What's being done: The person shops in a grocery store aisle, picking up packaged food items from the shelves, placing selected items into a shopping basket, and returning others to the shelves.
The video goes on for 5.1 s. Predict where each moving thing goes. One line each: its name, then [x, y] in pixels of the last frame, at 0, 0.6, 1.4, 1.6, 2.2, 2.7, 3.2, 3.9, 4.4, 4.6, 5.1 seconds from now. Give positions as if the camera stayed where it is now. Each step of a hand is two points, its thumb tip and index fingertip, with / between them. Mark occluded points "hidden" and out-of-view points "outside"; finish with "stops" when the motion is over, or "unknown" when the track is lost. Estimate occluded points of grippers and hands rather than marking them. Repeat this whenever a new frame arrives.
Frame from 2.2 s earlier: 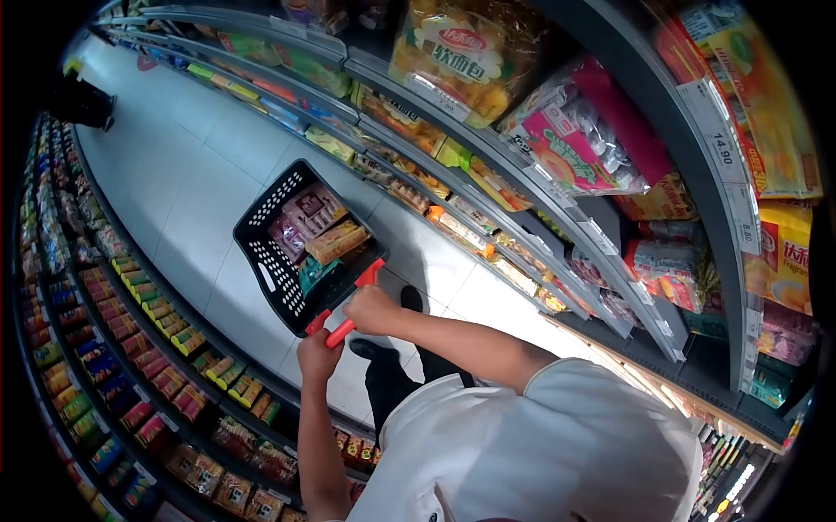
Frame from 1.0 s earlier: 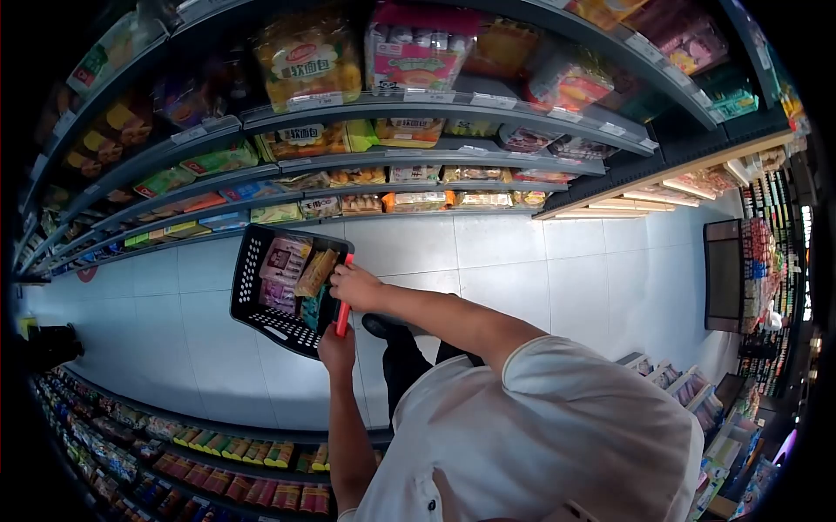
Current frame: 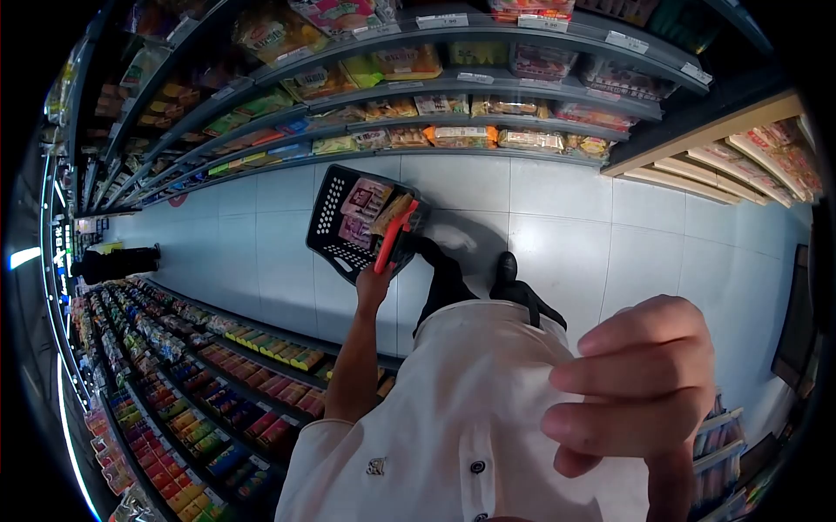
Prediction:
left hand: [392, 265]/[387, 273] [396, 265]/[391, 273] [397, 266]/[394, 273] [396, 267]/[393, 272] [394, 266]/[390, 273] [396, 262]/[391, 273] [395, 262]/[389, 271] [401, 265]/[392, 269] [391, 265]/[382, 267] [389, 264]/[383, 268] [378, 240]/[365, 240]
right hand: [578, 458]/outside [528, 292]/[538, 240] [561, 282]/[567, 277] [546, 267]/[551, 260] [557, 272]/[561, 266] [551, 267]/[555, 262] [550, 264]/[554, 258] [378, 30]/outside [350, 19]/outside [354, 19]/outside [381, 2]/outside

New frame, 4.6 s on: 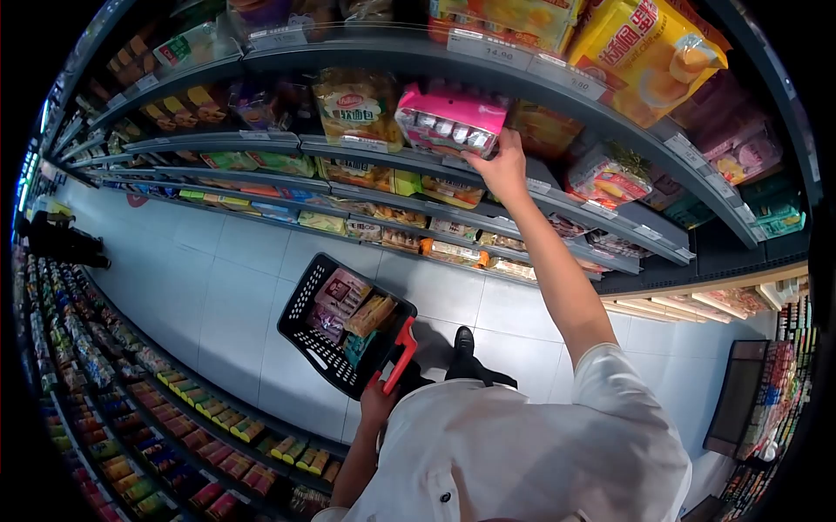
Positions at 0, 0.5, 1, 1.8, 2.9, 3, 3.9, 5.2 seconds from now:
pink custard pie bag: [451, 123] [455, 137] [435, 221] [427, 286] [357, 350] [357, 351] [429, 301] [320, 325]
left hand: [399, 387]/[389, 387] [401, 368]/[383, 364] [429, 285]/[390, 256] [412, 328]/[404, 314] [362, 360]/[398, 326] [359, 363]/[396, 328] [388, 354]/[369, 346] [404, 378]/[395, 373]
right hand: [467, 153]/[489, 133] [505, 154]/[517, 134] [506, 232]/[509, 203] [480, 298]/[466, 283] [464, 427]/[434, 407] [462, 427]/[428, 403] [421, 333]/[417, 309] [384, 343]/[383, 333]

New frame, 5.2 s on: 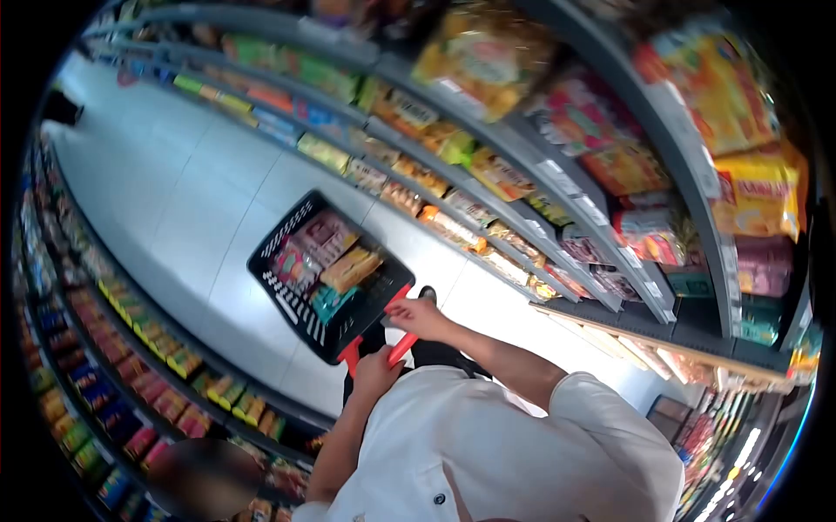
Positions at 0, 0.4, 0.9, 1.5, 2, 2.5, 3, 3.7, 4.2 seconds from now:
yellow cupcake bag: [758, 193] [758, 193] [758, 193] [758, 193] [758, 193] [758, 193] [758, 193] [762, 192] [766, 210]
left hand: [404, 363]/[393, 355] [397, 357]/[387, 350] [402, 345]/[394, 341] [395, 338]/[383, 336] [389, 334]/[376, 336] [400, 344]/[387, 340] [419, 355]/[404, 355] [422, 347]/[401, 346] [420, 346]/[401, 345]
right hand: [392, 321]/[390, 308] [455, 297]/[452, 283] [527, 143]/[537, 116] [493, 285]/[491, 271] [572, 293]/[566, 276] unknown

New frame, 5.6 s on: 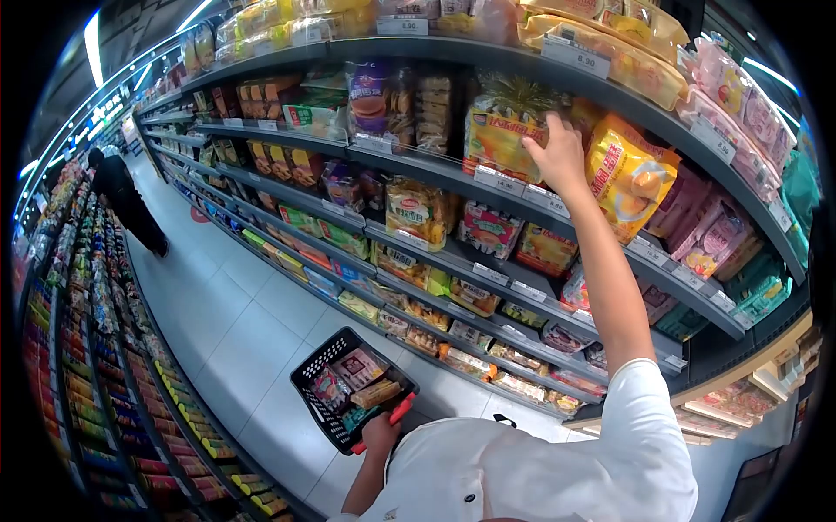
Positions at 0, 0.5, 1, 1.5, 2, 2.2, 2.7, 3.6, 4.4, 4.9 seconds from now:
yellow and clear pie bag with gold top: [507, 134] [506, 132] [507, 133] [507, 133] [478, 151] [478, 151] [479, 150] [501, 129] stops
right hand: [527, 139]/[543, 115] [524, 144]/[542, 121] [526, 146]/[543, 120] [526, 148]/[543, 120] [517, 179]/[516, 164] [517, 179]/[516, 164] [515, 181]/[514, 161] [527, 127]/[541, 105] [468, 320]/[462, 295] [514, 332]/[516, 315]

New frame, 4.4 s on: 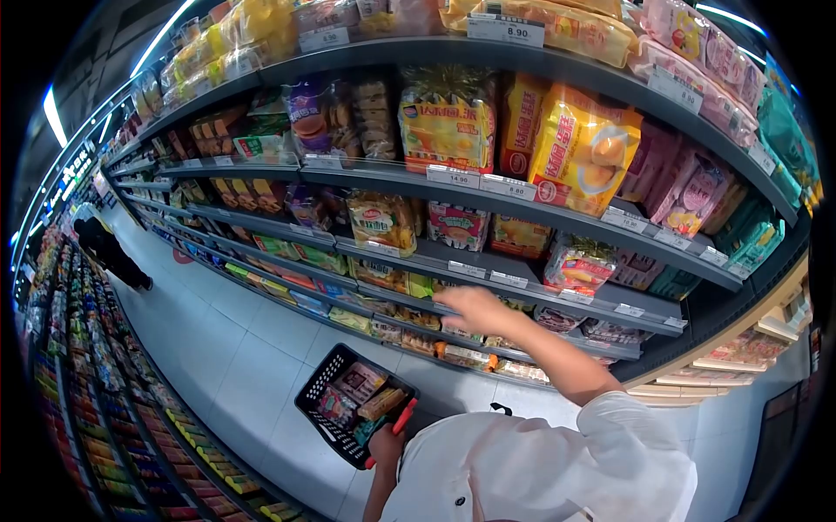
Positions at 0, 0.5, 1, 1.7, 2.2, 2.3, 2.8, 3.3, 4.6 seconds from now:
black shopping basket with red handle: [354, 403] [359, 401] [362, 400] [356, 401] [355, 400] [355, 401] [350, 401] [348, 391] [330, 389]
left hand: [403, 428]/[395, 431] [405, 427]/[396, 431] [406, 428]/[395, 431] [404, 427]/[396, 429] [404, 427]/[396, 430] [404, 427]/[395, 430] [405, 429]/[396, 431] [402, 428]/[394, 430] [394, 414]/[383, 415]
right hand: [446, 324]/[436, 299] [498, 326]/[497, 308] [517, 309]/[527, 281] [517, 312]/[525, 284] [517, 315]/[524, 285] [517, 315]/[523, 285] [512, 312]/[523, 282] [440, 316]/[438, 291] [423, 313]/[433, 303]

